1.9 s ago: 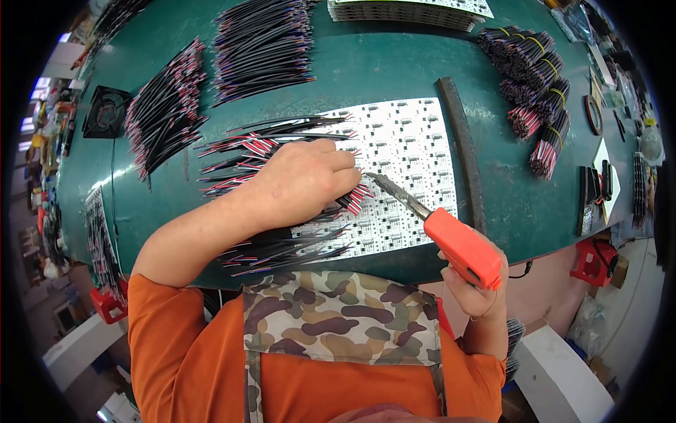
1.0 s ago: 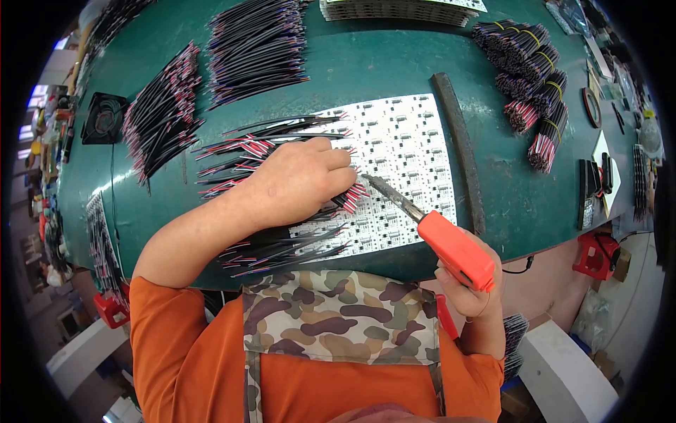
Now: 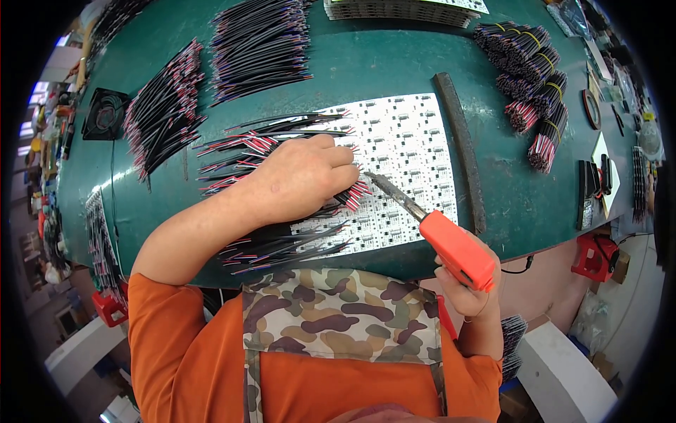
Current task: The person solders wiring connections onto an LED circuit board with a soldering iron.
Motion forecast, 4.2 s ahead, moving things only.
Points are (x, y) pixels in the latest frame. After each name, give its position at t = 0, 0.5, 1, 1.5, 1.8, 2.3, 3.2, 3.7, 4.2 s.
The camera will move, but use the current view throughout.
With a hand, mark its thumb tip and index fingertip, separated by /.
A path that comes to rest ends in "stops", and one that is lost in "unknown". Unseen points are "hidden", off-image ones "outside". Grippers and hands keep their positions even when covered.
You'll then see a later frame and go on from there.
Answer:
orange soldering gun: (451, 244) (485, 236) (484, 227) (493, 223) (528, 222) (515, 226) (464, 240) (452, 243) (463, 246)
handful of black wires with red and white tips: (307, 169) (307, 169) (215, 106) (213, 81) (233, 81) (242, 101) (305, 179) stops
right hand: (440, 272)/(444, 241) (455, 275)/(462, 237) (471, 259)/(469, 220) (480, 255)/(482, 215) (506, 255)/(512, 210) (490, 264)/(499, 215) (452, 273)/(451, 243) (445, 270)/(446, 244) (447, 276)/(457, 237)

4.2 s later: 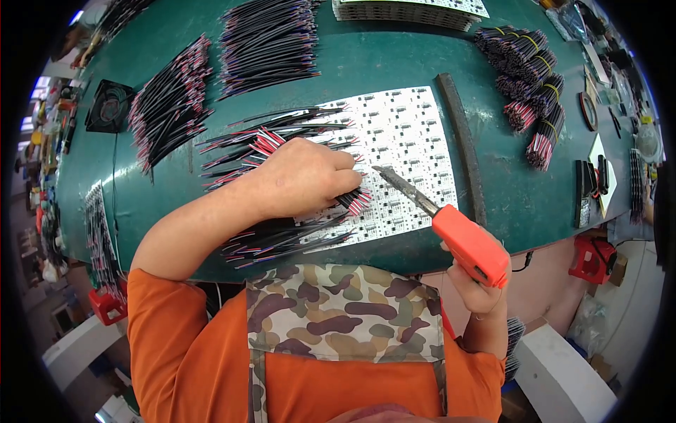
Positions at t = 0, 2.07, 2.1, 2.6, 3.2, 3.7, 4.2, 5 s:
orange soldering gun: (464, 239) (452, 240) (453, 240) (459, 243) (454, 245) (460, 246) (487, 271) (483, 264)
handful of black wires with red and white tips: (312, 171) (313, 170) (313, 170) (313, 169) (313, 168) (314, 167) (330, 152) (277, 124)
left hand: (335, 192)/(339, 183) (336, 189)/(341, 182) (337, 189)/(341, 182) (337, 188)/(341, 181) (334, 187)/(352, 180) (337, 184)/(348, 180) (352, 170)/(363, 167) (330, 138)/(323, 112)
right hand: (448, 269)/(458, 230) (446, 269)/(452, 234) (446, 269)/(451, 235) (449, 272)/(457, 232) (446, 273)/(451, 247) (448, 276)/(455, 240) (462, 295)/(475, 266) (463, 288)/(473, 262)

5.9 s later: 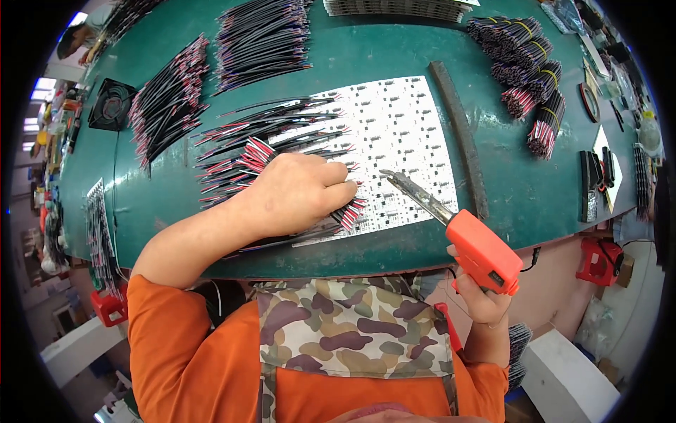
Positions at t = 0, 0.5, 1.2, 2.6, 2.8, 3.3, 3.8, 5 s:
orange soldering gun: (477, 245) (460, 250) (455, 253) (456, 259) (467, 262) (460, 259) stops
right hand: (461, 277)/(466, 243) (445, 284)/(455, 241) (451, 276)/(457, 242) (454, 281)/(453, 257) (448, 292)/(460, 252) (444, 291)/(453, 253) stops

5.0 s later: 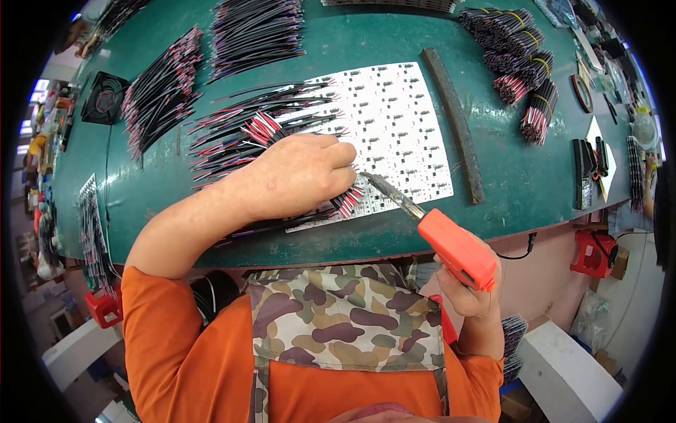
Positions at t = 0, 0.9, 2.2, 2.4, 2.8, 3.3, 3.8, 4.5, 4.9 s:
orange soldering gun: (452, 243) (464, 245) (460, 253) (452, 251) (453, 253) (452, 254) (458, 256) (454, 257) (462, 260)
handful of black wires with red and white tips: (304, 165) (303, 164) (301, 187) stops
left hand: (330, 186)/(347, 173) (330, 183)/(339, 174) (333, 201)/(336, 194) (334, 203)/(351, 189) (338, 206)/(337, 198) (338, 206)/(337, 198) (338, 205)/(337, 197) (340, 205)/(337, 197) (338, 204)/(351, 190)
right hand: (439, 275)/(450, 236) (445, 277)/(457, 239) (443, 283)/(458, 243) (439, 281)/(450, 240) (439, 280)/(449, 244) (438, 282)/(452, 242) (440, 287)/(455, 246) stops

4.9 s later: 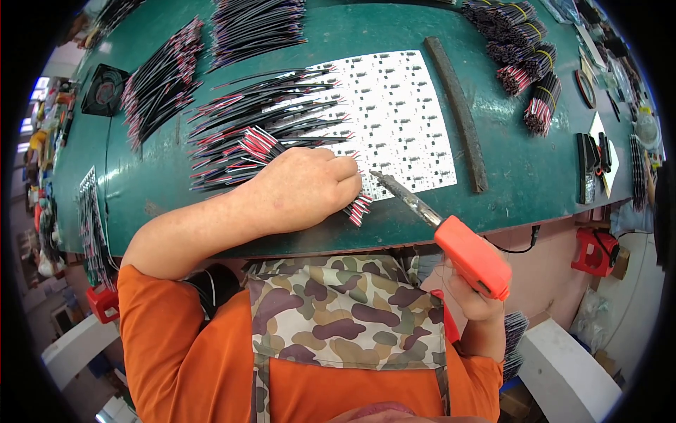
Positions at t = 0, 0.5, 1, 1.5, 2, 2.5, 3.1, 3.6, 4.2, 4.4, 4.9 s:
handful of black wires with red and white tips: (307, 176) (306, 174) (306, 172) (306, 172) (302, 158) (298, 164) (307, 187) stops
left hand: (339, 193)/(353, 179) (338, 194)/(339, 187) (335, 194)/(351, 180) (334, 194)/(351, 181) (324, 182)/(356, 164) (325, 179)/(357, 168) (343, 206)/(342, 198) (342, 205)/(338, 198) (342, 205)/(338, 198) (342, 204)/(340, 197) (340, 205)/(356, 193)
right hand: (447, 281)/(460, 241) (445, 280)/(456, 242) (444, 280)/(456, 242) (450, 279)/(462, 242) (453, 283)/(471, 241) (457, 286)/(472, 248) (449, 288)/(462, 248) (450, 281)/(450, 259) (448, 289)/(459, 251) (449, 289)/(460, 250) (450, 285)/(452, 260)

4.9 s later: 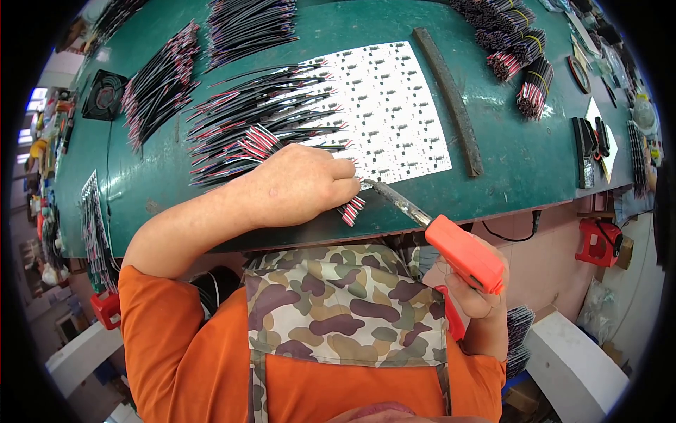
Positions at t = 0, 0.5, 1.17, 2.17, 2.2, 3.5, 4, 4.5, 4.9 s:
orange soldering gun: (458, 247) (457, 249) (461, 252) (464, 255) (471, 255) (524, 142) (536, 66) (523, 47) (518, 59)
handful of black wires with red and white tips: (305, 176) (305, 176) (305, 175) (306, 180) (306, 180) (127, 85) (147, 77) (140, 76) (140, 76)
left hand: (336, 195)/(352, 184) (337, 195)/(350, 184) (337, 198)/(340, 191) (338, 202)/(350, 187) (339, 201)/(350, 187) (153, 72)/(140, 61) (176, 102)/(154, 72) (197, 41)/(183, 14) outside
right hand: (452, 273)/(452, 247) (452, 273)/(451, 246) (447, 281)/(457, 243) (450, 284)/(455, 252) (453, 284)/(455, 254) (504, 185)/(511, 133) (525, 105)/(520, 59) (520, 81)/(508, 44) (510, 84)/(503, 57)

